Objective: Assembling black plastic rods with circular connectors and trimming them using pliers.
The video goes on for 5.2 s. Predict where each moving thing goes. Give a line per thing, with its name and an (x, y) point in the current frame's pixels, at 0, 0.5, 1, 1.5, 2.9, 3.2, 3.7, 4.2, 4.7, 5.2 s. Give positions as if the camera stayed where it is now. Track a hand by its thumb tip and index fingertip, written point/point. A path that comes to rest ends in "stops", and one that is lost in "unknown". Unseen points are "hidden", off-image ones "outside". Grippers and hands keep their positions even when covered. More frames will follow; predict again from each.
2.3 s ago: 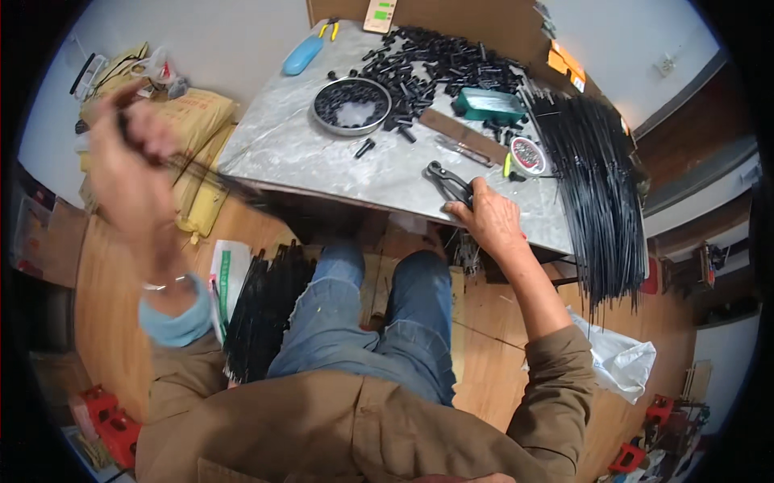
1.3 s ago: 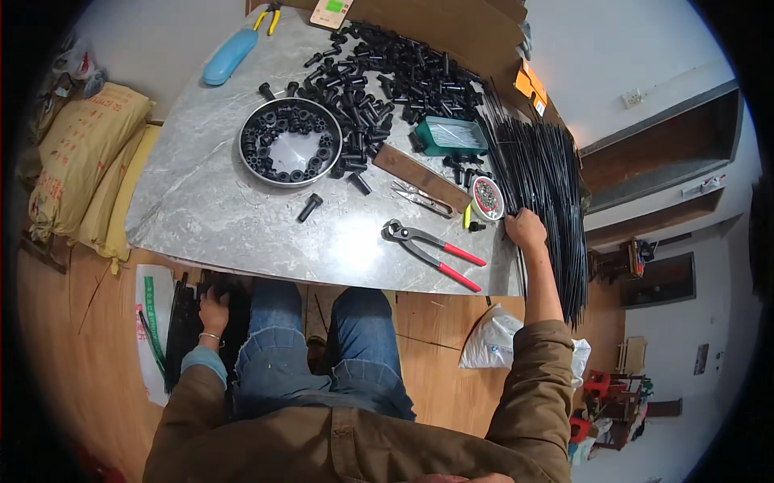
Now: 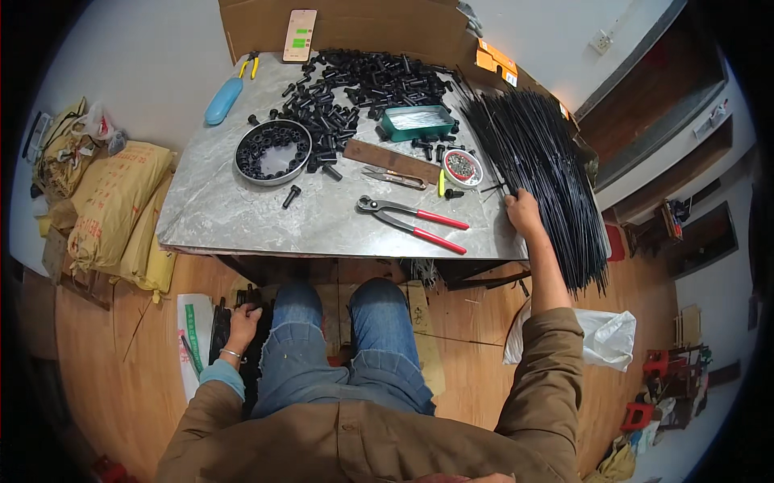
bundle of thin black rods: (510, 193) (514, 213) (560, 227) (457, 244) (326, 74) (373, 134) (411, 147) (397, 151) (368, 139) (400, 145)
left hand: (259, 311)/(253, 306) (268, 315)/(265, 311) (272, 315)/(270, 311) (446, 298)/(458, 273) (370, 28)/(368, 44) (371, 15)/(393, 46) (402, 64)/(421, 76) (400, 72)/(409, 87) (382, 80)/(391, 80) (390, 83)/(409, 91)
right hand: (507, 197)/(512, 198) (510, 214)/(510, 223) (554, 237)/(550, 249) (458, 264)/(451, 262) (323, 153)/(328, 153) (359, 200)/(357, 216) (434, 204)/(405, 208) (426, 190)/(409, 196) (605, 125)/(579, 111) (408, 142)/(400, 149)

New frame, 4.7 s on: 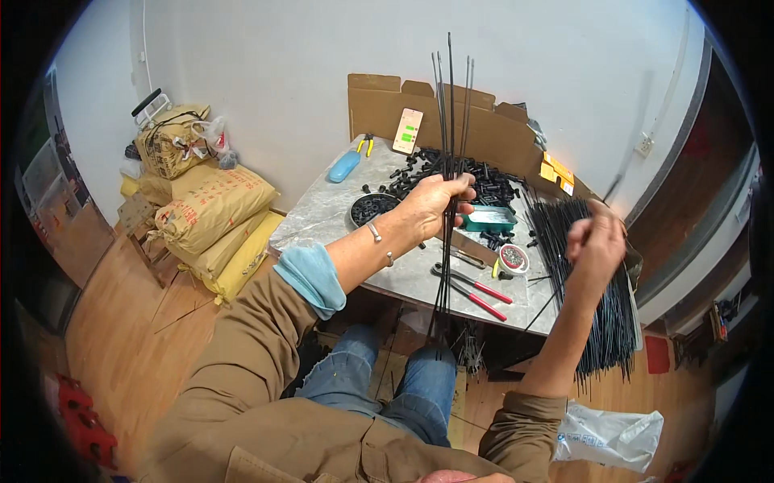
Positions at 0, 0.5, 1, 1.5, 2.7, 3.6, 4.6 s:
bundle of thin black rods: (449, 217) (468, 225) (504, 197) (492, 224) (471, 241) (443, 281) (444, 287)
left hand: (463, 180)/(469, 181) (467, 183)/(479, 191) (464, 187)/(472, 188) (494, 179)/(503, 198) (478, 252)/(488, 262) (445, 307)/(450, 312) (436, 321)/(460, 277)
right hand: (595, 208)/(579, 202) (473, 222)/(468, 228) (573, 169)/(564, 179) (491, 215)/(485, 231) (491, 188)/(456, 188) (478, 220)/(464, 211) (448, 265)/(437, 262)

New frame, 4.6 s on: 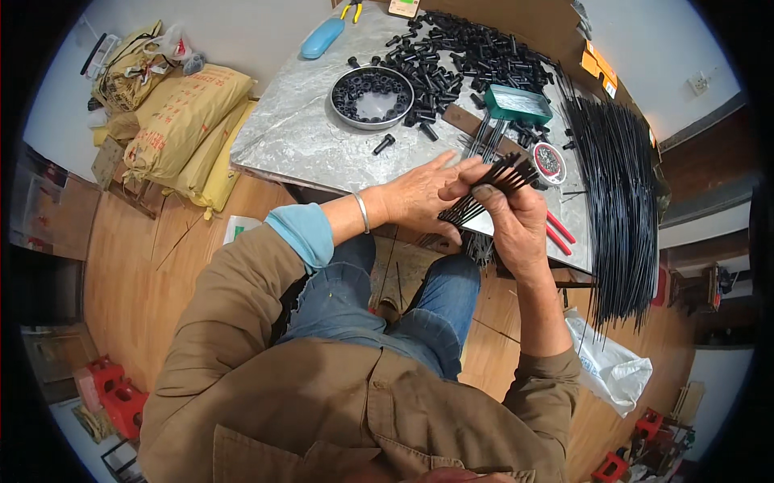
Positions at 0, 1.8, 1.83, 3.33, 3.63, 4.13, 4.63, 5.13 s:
bundle of thin black rods: (469, 205) (488, 182) (490, 183) (489, 202) (489, 205) (481, 198) (486, 204) (491, 205)
left hand: (454, 240)/(488, 183) (531, 150)/(537, 153) (531, 149)/(537, 152) (547, 172)/(547, 164) (543, 181)/(549, 167) (522, 186)/(538, 155) (532, 192)/(542, 167) (531, 201)/(545, 168)
right hand: (482, 186)/(465, 178) (561, 160)/(563, 156) (557, 165)/(561, 162) (563, 169)/(572, 164) (564, 171)/(571, 168) (544, 168)/(557, 164) (547, 171)/(554, 170) (555, 170)/(565, 171)

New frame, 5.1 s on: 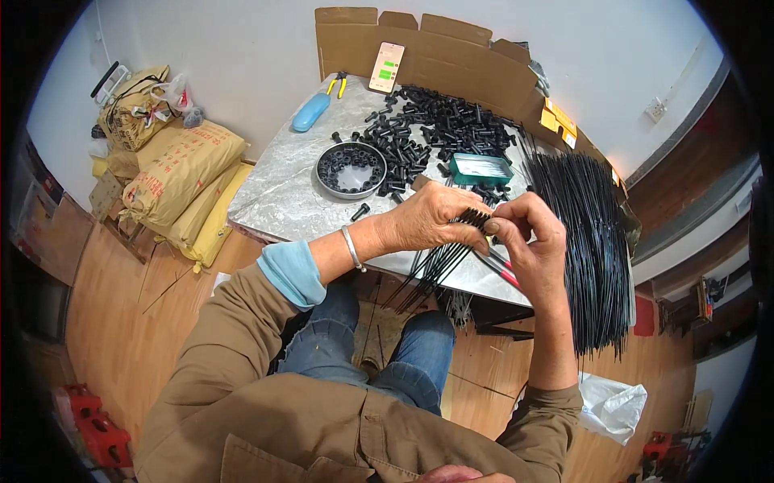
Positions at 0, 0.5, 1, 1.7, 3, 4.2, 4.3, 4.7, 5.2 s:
bundle of thin black rods: (443, 257) (445, 265) (444, 268) (439, 255) (431, 270) (426, 256) stops
short silver wire: hidden hidden hidden (515, 178) (517, 271) (447, 236) (446, 235) (437, 253) (440, 250)
left hand: (478, 251)/(488, 223) (484, 256)/(490, 233) (481, 261)/(488, 235) (440, 286)/(449, 233) (425, 302)/(447, 245) stops
right hand: (493, 223)/(502, 222) (496, 223)/(497, 227) (478, 218)/(488, 208) (577, 143)/(556, 140) (476, 169)/(478, 167) (473, 200)/(470, 196) (472, 200)/(469, 196) (472, 200)/(470, 196) (468, 193)/(468, 188)

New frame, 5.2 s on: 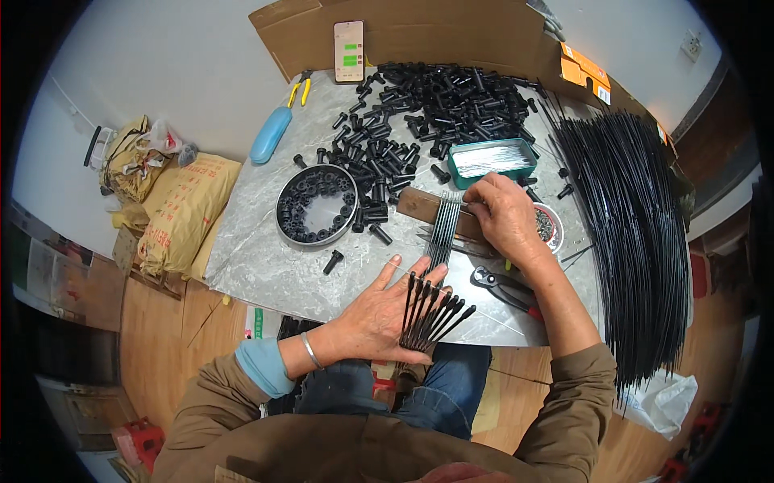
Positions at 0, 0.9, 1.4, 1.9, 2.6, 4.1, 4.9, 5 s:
bundle of thin black rods: (424, 308) (427, 302) (427, 310) (427, 311) (428, 312) (431, 324) stops
short silver wire: (443, 292) (496, 279) (512, 323) (508, 315) (503, 305) (505, 353) (514, 348) (514, 348)
right hand: (476, 200)/(476, 193) (474, 196)/(473, 191) (488, 204)/(486, 197) (484, 201)/(481, 195) (479, 205)/(480, 198) (493, 159)/(495, 156) (496, 211)/(489, 205) (496, 211)/(488, 205)

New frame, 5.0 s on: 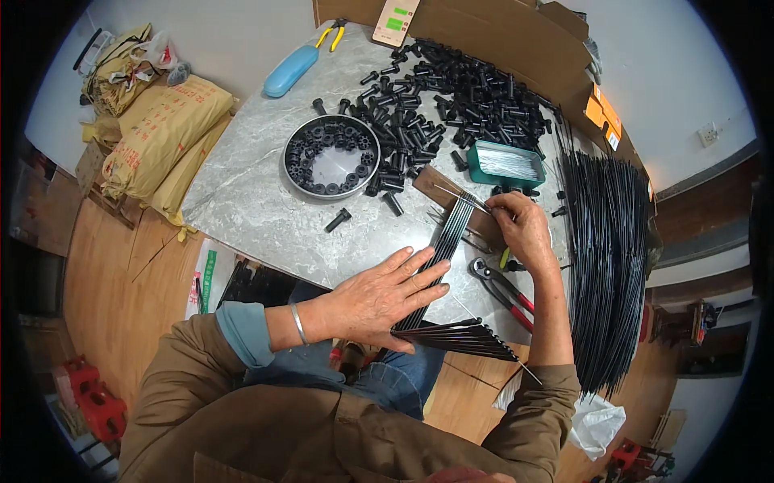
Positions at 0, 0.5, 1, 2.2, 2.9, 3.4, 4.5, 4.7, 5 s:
short silver wire: (499, 341) (502, 340) (504, 340) hidden hidden hidden (514, 348) stops
right hand: (502, 212)/(496, 205) (498, 205)/(494, 199) (496, 205)/(494, 200) (499, 209)/(495, 202) (497, 206)/(494, 202) (495, 205)/(493, 201) (483, 195)/(484, 188) (481, 185)/(483, 177) (520, 149)/(523, 141)

